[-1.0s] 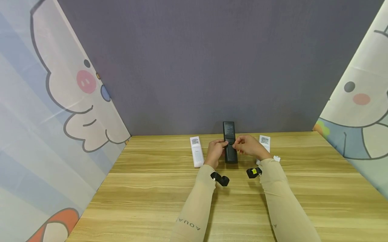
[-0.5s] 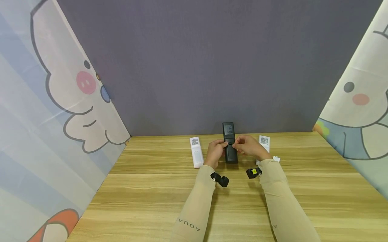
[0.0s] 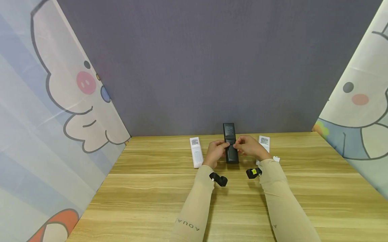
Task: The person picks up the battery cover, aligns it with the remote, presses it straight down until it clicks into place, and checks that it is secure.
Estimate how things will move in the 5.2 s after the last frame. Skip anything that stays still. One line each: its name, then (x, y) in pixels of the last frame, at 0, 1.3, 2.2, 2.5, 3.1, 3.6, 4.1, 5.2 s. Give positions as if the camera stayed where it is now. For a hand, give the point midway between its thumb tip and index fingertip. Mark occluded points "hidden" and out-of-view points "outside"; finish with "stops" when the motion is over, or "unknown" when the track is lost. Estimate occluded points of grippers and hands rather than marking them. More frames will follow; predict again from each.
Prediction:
left hand: (230, 143) (231, 145) (229, 145) (229, 145) (229, 148) (228, 150) stops

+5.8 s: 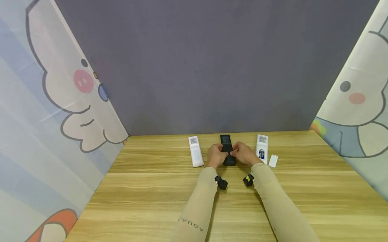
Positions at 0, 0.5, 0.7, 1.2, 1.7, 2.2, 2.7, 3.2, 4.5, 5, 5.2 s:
left hand: (226, 151) (226, 151) (226, 151) (227, 150) (232, 142) (242, 143) (254, 147) (260, 151) (267, 153) stops
right hand: (233, 153) (233, 154) (232, 155) (233, 155) (253, 140) (275, 140) (282, 155) (280, 161) (278, 163) stops

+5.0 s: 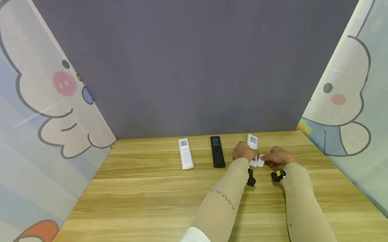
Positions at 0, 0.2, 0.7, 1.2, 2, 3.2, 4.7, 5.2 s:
white battery cover: (261, 161) (261, 161) (262, 162) (263, 161) (264, 155) (260, 151) (254, 153) (253, 154)
left hand: (256, 153) (255, 152) (250, 150) (252, 151) (251, 147) stops
right hand: (266, 163) (266, 163) (267, 163) (267, 162) (268, 154) (267, 150) (261, 152) (260, 152)

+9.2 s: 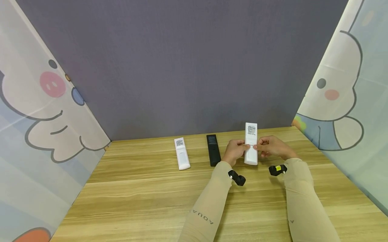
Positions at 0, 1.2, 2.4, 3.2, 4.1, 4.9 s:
left hand: (252, 145) (248, 150) (245, 154) (246, 153) (246, 152) (248, 164)

